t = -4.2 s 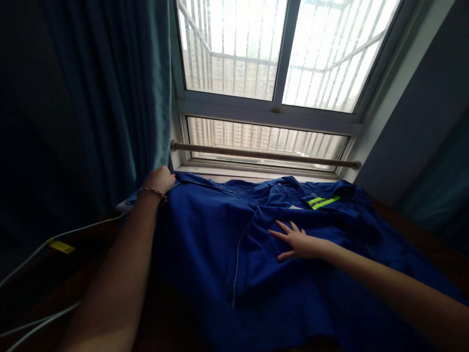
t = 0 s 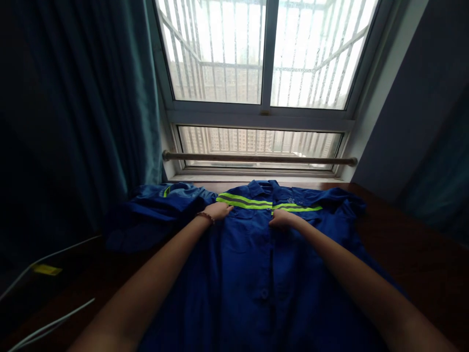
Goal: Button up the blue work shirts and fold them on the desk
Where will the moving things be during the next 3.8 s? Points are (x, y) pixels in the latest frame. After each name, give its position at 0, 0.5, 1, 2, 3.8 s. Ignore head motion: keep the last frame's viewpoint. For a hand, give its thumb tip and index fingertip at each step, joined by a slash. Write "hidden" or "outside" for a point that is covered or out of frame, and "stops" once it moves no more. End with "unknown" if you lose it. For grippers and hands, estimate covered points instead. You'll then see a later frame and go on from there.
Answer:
blue work shirt with neon stripes: (267, 262) (270, 253) (274, 255) (268, 259) (271, 261)
left hand: (233, 209)/(229, 213) (273, 209)/(273, 205) (273, 213)/(271, 210) (268, 203)/(266, 210) (269, 208)/(267, 207)
right hand: (273, 225)/(275, 226) (284, 205)/(284, 208) (295, 198)/(288, 200) (272, 218)/(271, 220) unknown

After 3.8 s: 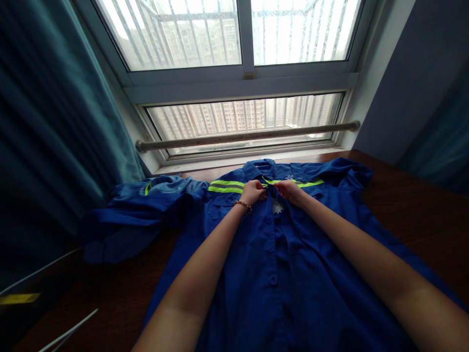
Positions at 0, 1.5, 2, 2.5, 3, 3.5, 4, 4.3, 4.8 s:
blue work shirt with neon stripes: (275, 244) (273, 242) (273, 243) (273, 243) (274, 243) (274, 243) (270, 238) stops
left hand: (266, 190)/(264, 190) (270, 188)/(266, 190) (266, 187)/(264, 188) (267, 188)/(264, 188) (267, 187)/(259, 184) (269, 191)/(265, 184) (258, 186)/(257, 180) (255, 182)/(255, 176) (263, 207)/(263, 201)

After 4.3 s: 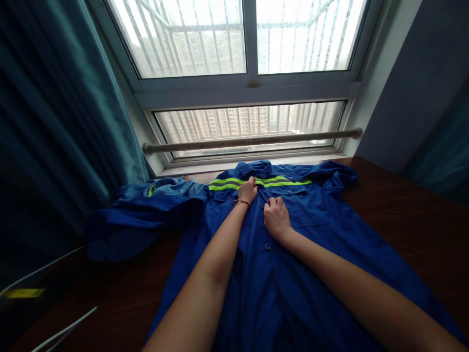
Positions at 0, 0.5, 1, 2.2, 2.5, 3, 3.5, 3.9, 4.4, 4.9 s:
left hand: (256, 186)/(256, 181) (263, 212)/(263, 206) (262, 216)/(259, 213) (261, 213)/(259, 211) (262, 213)/(260, 210) (261, 213)/(261, 210) (260, 209)/(257, 208) (262, 212)/(258, 206) (264, 221)/(259, 211) (254, 198)/(244, 189)
right hand: (270, 210)/(268, 207) (268, 206)/(269, 211) (266, 207)/(267, 205) (264, 206)/(263, 209) (263, 209)/(263, 211) (262, 211)/(263, 210) (261, 210)/(264, 210) (263, 205)/(266, 211) (267, 205)/(267, 203) (265, 194)/(266, 187)

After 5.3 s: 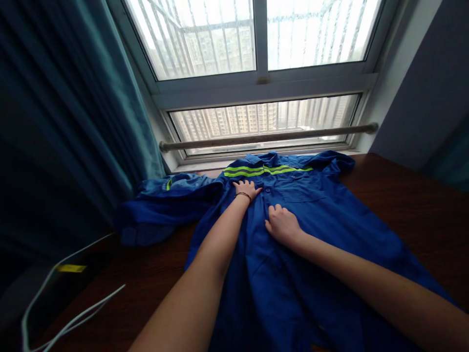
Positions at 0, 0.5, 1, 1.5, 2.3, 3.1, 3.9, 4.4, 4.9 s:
left hand: (262, 188)/(254, 184) (268, 215)/(270, 215) (277, 229)/(274, 222) (276, 222)/(273, 222) (274, 226)/(271, 222) (276, 221)/(269, 218) (276, 223)/(266, 213) (277, 216)/(267, 215) (278, 216)/(271, 212)
right hand: (269, 218)/(272, 213) (280, 237)/(279, 232) (284, 222)/(280, 224) (281, 212)/(278, 217) (277, 221)/(274, 221) (277, 225)/(280, 223) (277, 221)/(278, 219) stops

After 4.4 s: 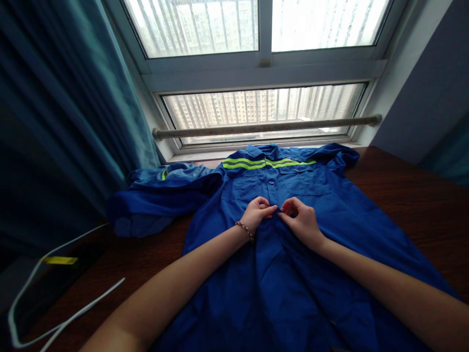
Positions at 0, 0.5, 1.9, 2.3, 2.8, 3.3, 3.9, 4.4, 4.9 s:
blue work shirt with neon stripes: (279, 227) (279, 227) (280, 226) (278, 221) (277, 210) stops
left hand: (280, 208)/(269, 206) (280, 208)/(272, 204) (280, 214)/(275, 207) (272, 202)/(263, 190) (270, 196)/(268, 194) (286, 237)/(283, 229) (280, 227)/(278, 227) (282, 225)/(278, 221) (282, 219)/(273, 219)
right hand: (281, 213)/(282, 210) (283, 212)/(285, 210) (285, 205)/(283, 206) (282, 193)/(280, 185) (276, 207)/(279, 207) (292, 219)/(292, 214) (286, 221)/(282, 223) (283, 225)/(281, 224) (280, 229)/(283, 222)

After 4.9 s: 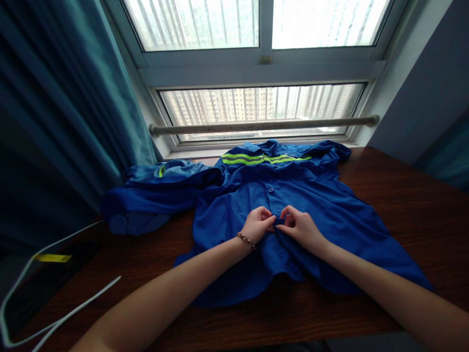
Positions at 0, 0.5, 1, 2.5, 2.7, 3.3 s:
right hand: (278, 227)/(281, 221) (280, 218)/(281, 223) (283, 229)/(285, 230) (284, 236)/(289, 240) (283, 248)/(289, 253) (277, 259)/(281, 253)

